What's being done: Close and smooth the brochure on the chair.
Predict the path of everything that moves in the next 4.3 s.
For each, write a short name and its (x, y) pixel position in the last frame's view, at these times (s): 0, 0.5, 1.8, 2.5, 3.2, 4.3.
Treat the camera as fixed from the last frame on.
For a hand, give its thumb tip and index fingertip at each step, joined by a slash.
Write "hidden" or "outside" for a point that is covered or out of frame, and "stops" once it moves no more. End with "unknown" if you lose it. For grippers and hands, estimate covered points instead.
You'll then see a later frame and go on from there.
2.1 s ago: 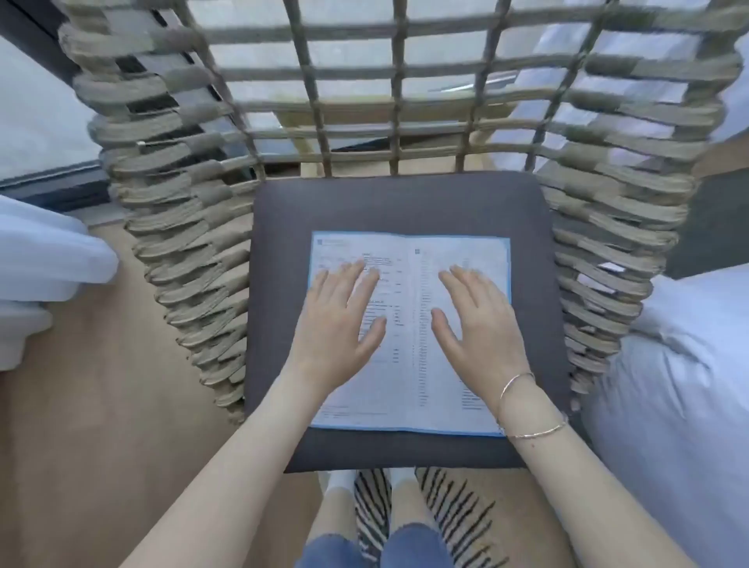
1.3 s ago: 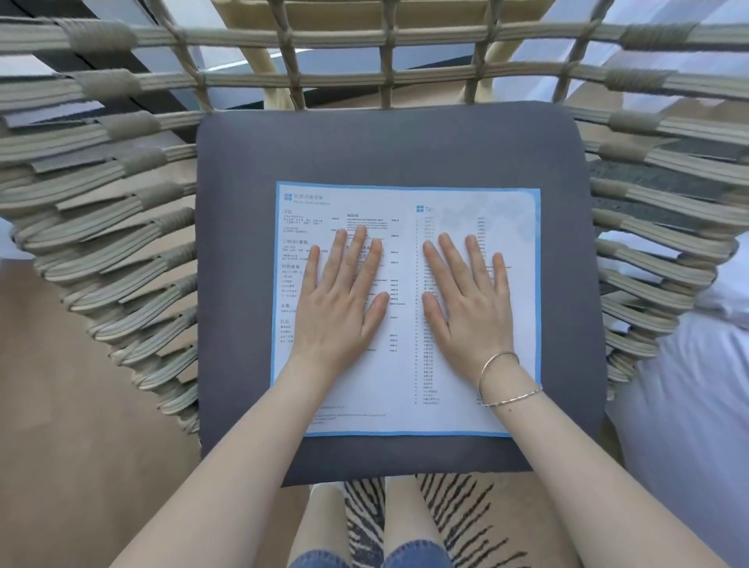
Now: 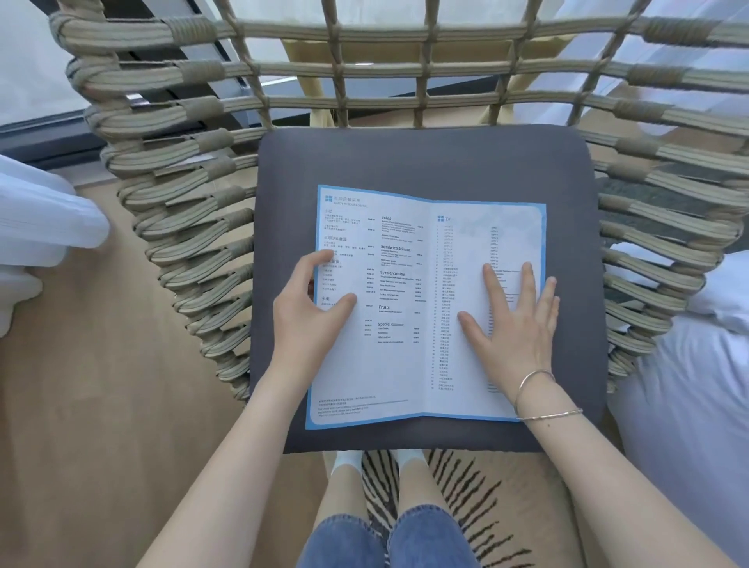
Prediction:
white brochure with blue border: (428, 307) (475, 305) (485, 304) stops
left hand: (347, 296)/(334, 254) (448, 279)/(435, 210) (467, 301)/(461, 260) (466, 240)/(464, 205) (454, 249)/(448, 204) (432, 359)/(427, 314)
right hand: (466, 310)/(490, 268) (530, 289)/(546, 252) (501, 300)/(506, 263) (483, 237)/(487, 203) (530, 246)/(551, 204) (498, 353)/(517, 312)

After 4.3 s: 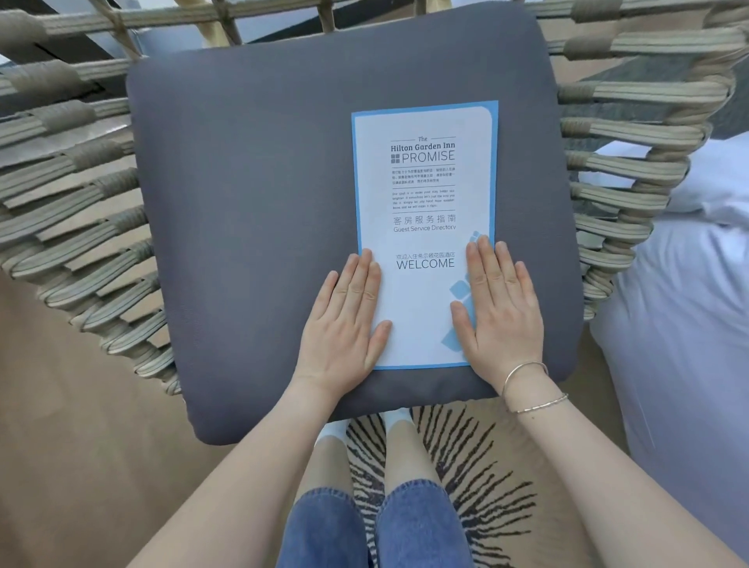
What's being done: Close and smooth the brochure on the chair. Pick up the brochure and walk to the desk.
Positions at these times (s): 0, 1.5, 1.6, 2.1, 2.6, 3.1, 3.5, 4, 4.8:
white brochure with blue border: (426, 238) (456, 228) (489, 191) hidden hidden hidden hidden hidden hidden
left hand: (383, 314)/(370, 262) (381, 226)/(386, 147) (383, 187)/(395, 56) unknown
right hand: (457, 295)/(474, 244) (516, 235)/(526, 149) (571, 215)/(598, 84) unknown

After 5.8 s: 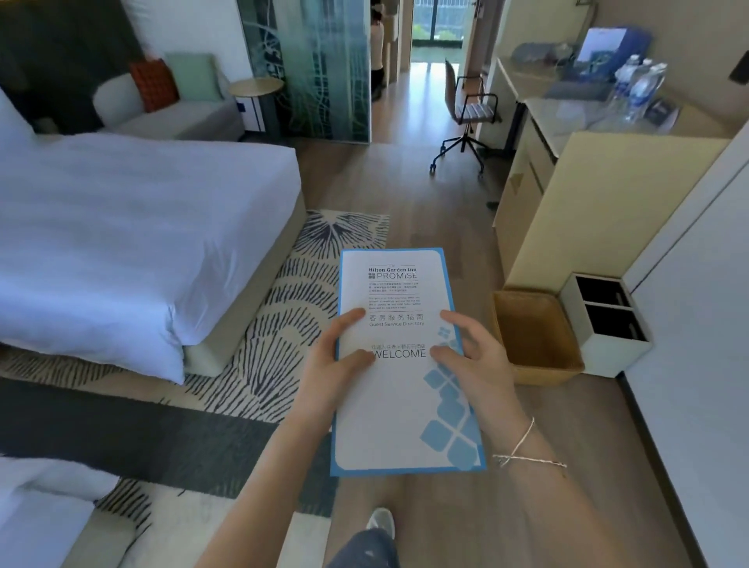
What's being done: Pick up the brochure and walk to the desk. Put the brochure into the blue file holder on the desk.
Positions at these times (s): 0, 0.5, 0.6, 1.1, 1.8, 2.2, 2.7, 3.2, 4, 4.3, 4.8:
white brochure with blue border: (401, 351) (428, 181) (434, 162) (441, 106) (450, 64) (453, 46) (463, 35) (509, 44) (567, 43) (588, 32) (603, 47)
left hand: (368, 356)/(366, 314) (409, 181)/(408, 160) (417, 162)/(416, 142) (429, 107)/(429, 93) (442, 63)/(441, 56) (445, 48)/(445, 38) (458, 35)/(459, 29) (502, 42)/(510, 37) (562, 42)/(572, 33) (580, 33)/(590, 22) (588, 52)/(599, 42)
right hand: (431, 352)/(439, 319) (445, 184)/(451, 166) (450, 164)/(456, 149) (452, 107)/(456, 98) (458, 65)/(461, 59) (460, 45)/(463, 41) (469, 35)/(474, 31) (513, 47)/(521, 43) (567, 50)/(579, 45) (585, 40)/(601, 31) (602, 59)/(615, 43)

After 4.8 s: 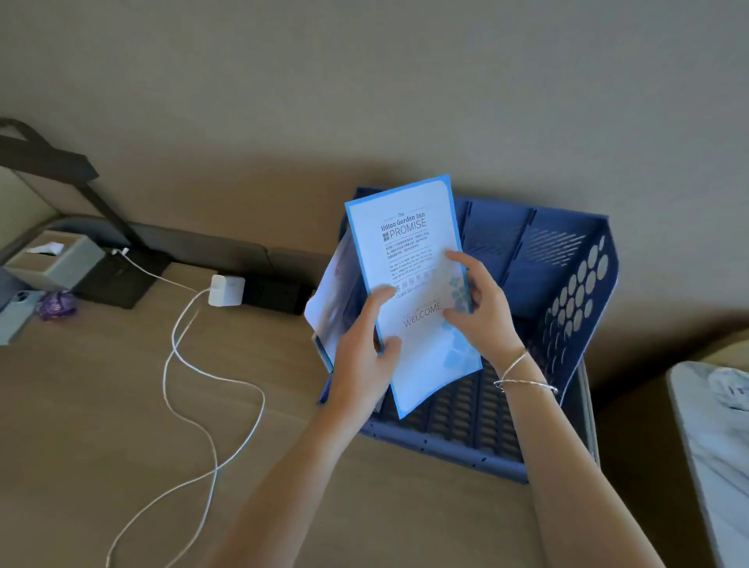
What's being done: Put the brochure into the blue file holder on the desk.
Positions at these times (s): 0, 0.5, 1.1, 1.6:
white brochure with blue border: (415, 293) (387, 307) (373, 313) (374, 314)
left hand: (389, 341)/(394, 296) (386, 362)/(381, 324) (388, 371)/(382, 337) (396, 369)/(384, 337)
right hand: (451, 319)/(444, 261) (434, 338)/(408, 285) (425, 329)/(393, 288) (415, 328)/(396, 284)

